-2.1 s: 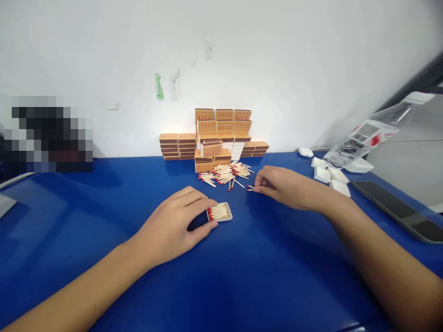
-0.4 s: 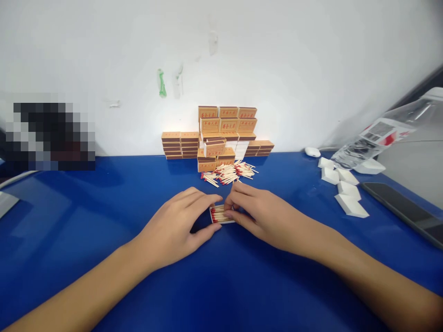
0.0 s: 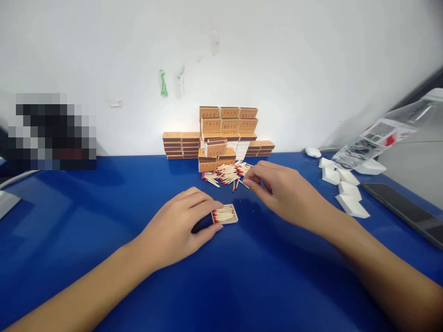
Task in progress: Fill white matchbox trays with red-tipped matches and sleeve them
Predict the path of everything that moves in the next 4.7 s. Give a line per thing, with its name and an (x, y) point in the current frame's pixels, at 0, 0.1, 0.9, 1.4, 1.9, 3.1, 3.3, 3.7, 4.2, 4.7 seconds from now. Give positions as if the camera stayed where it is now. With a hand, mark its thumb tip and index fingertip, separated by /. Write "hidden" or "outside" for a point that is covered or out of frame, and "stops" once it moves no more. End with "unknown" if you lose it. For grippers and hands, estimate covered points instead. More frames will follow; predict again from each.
small bunch of red-tipped matches: hidden hidden (244, 182) (237, 185) (234, 186) (222, 212) (225, 215) (224, 215) (224, 213) hidden
left hand: (219, 223)/(225, 214) (220, 223)/(224, 216) (220, 224)/(226, 211) (220, 224)/(225, 212) (220, 224)/(226, 210) (219, 224)/(226, 195) (221, 225)/(222, 217) (220, 224)/(222, 217) (221, 225)/(224, 217) (222, 226)/(225, 214)
right hand: (246, 182)/(247, 188) (250, 177)/(248, 182) (246, 182)/(250, 186) (244, 183)/(239, 188) (237, 187)/(235, 188) (225, 212)/(227, 213) (230, 209)/(229, 212) (231, 209)/(230, 212) (231, 209)/(231, 212) (236, 198)/(234, 202)

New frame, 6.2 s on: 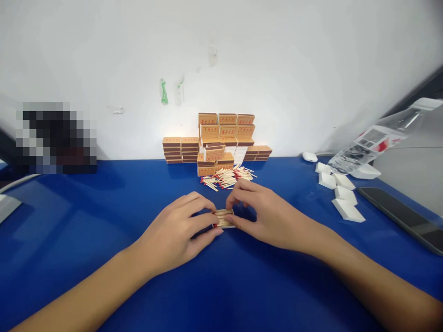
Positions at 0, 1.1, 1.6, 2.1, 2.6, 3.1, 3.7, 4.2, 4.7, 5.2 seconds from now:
white matchbox tray: (224, 219) (225, 220) (225, 218) (224, 217) (222, 216) (214, 198) (211, 189) (198, 189) hidden hidden
orange matchbox sleeve: (264, 148) (264, 148) (264, 148) (264, 148) (262, 146) (279, 139) (230, 180) (210, 188) (211, 203) (173, 154)
red-tipped match: hidden (228, 196) (224, 214) hidden hidden hidden hidden hidden hidden hidden
left hand: (219, 228)/(222, 226) (219, 227)/(224, 219) (220, 228)/(221, 214) (219, 226)/(223, 208) (218, 225)/(216, 215) (209, 208)/(205, 196) (208, 202)/(203, 188) (205, 199)/(198, 179) (217, 218)/(215, 184) (170, 161)/(167, 155)
right hand: (230, 213)/(231, 212) (237, 195)/(238, 200) (231, 208)/(231, 212) (253, 178)/(253, 181) (269, 144)/(271, 146) (282, 141)/(282, 147) (241, 177)/(245, 188) (225, 198)/(208, 185) (224, 211)/(209, 182) (244, 182)/(236, 177)

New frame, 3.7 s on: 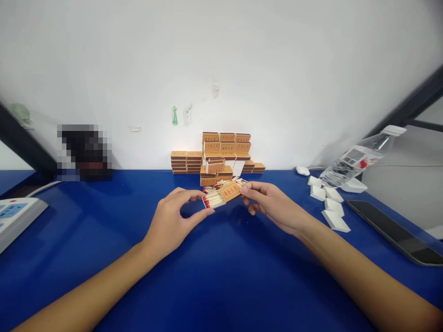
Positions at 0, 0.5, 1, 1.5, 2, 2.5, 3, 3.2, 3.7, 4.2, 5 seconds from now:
white matchbox tray: (214, 198) (203, 198) hidden hidden hidden hidden hidden hidden hidden hidden hidden
orange matchbox sleeve: (230, 191) (213, 197) (214, 209) (182, 168) (191, 175) stops
white matchbox tray: (336, 220) (336, 220) (336, 220) (336, 220) (336, 220) (336, 220) (336, 220) (336, 220) (240, 216) (217, 218) (216, 215)
left hand: (211, 209)/(207, 197) (209, 207)/(203, 189) (219, 223)/(217, 194) (180, 173)/(177, 168) (190, 179)/(188, 174) (188, 180)/(184, 177) (197, 195)/(192, 199) (201, 199)/(196, 202) (218, 221)/(213, 203) (216, 225)/(212, 215) (215, 222)/(214, 212)
right hand: (239, 189)/(242, 198) (225, 205)/(211, 194) (224, 216)/(212, 192) (242, 193)/(236, 188) (245, 193)/(242, 197) (265, 178)/(262, 182) (305, 182)/(315, 184) (325, 207)/(343, 213) (257, 222)/(257, 226) (234, 196)/(233, 193) (235, 197)/(238, 201)

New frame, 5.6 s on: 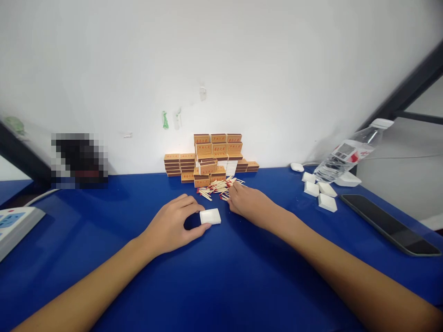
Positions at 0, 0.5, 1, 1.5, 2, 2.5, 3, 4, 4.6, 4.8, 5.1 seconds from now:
white matchbox tray: (210, 217) (209, 219) (209, 220) (209, 219) (209, 220) (209, 222) (212, 225) (211, 220) (213, 228) (212, 228) (211, 225)
small bunch of red-tipped matches: (226, 198) (219, 203) (211, 220) (210, 220) (210, 222) (209, 226) (209, 226) (209, 226) hidden hidden hidden
small bunch of red-tipped matches: hidden hidden hidden hidden hidden hidden hidden (204, 195) (203, 195) (203, 195) (212, 199)
left hand: (208, 223)/(207, 214) (207, 224)/(207, 214) (209, 226)/(207, 217) (209, 227)/(208, 216) (209, 228)/(206, 218) (210, 228)/(207, 217) (211, 231)/(209, 220) (210, 228)/(206, 218) (213, 235)/(211, 224) (213, 234)/(211, 224) (211, 231)/(207, 222)
right hand: (231, 200)/(229, 197) (224, 201)/(227, 202) (218, 214)/(218, 215) (222, 212)/(226, 216) (220, 216)/(221, 219) (221, 210)/(220, 215) (224, 201)/(226, 203) (221, 205)/(224, 210) (206, 199)/(209, 197) (205, 196)/(209, 197) (216, 200)/(219, 202)

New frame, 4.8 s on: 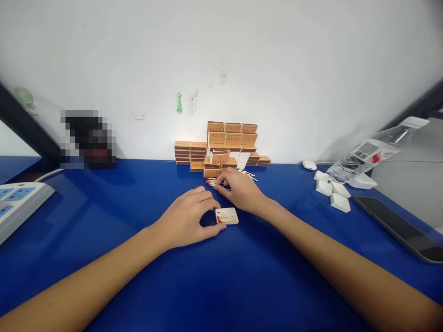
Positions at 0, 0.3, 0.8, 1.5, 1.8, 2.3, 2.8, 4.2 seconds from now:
small bunch of red-tipped matches: (214, 184) (224, 189) (229, 195) (238, 194) (233, 201) hidden hidden hidden
right hand: (216, 186)/(219, 187) (226, 191)/(229, 193) (232, 195)/(237, 199) (244, 194)/(251, 199) (239, 200)/(244, 208) (240, 210)/(246, 215) (233, 206)/(237, 212) (227, 210)/(232, 211)

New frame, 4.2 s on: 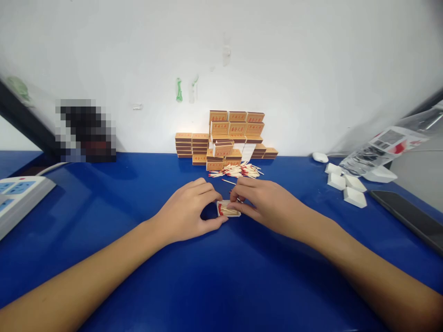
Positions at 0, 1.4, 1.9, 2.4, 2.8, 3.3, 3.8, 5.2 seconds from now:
red-tipped match: hidden hidden (231, 193) (224, 204) hidden hidden hidden hidden
red-tipped match: hidden hidden hidden hidden (239, 197) (231, 193) (230, 210) hidden
left hand: (226, 216)/(222, 207) (225, 214)/(223, 206) (219, 210)/(218, 202) (222, 214)/(217, 205) (222, 210)/(218, 202) (222, 213)/(219, 204) stops
right hand: (229, 204)/(235, 206) (237, 196)/(236, 197) (239, 191)/(242, 195) (232, 199)/(233, 204) (240, 191)/(242, 191) (239, 194)/(241, 198) (242, 186)/(241, 189) (236, 196)/(239, 202)

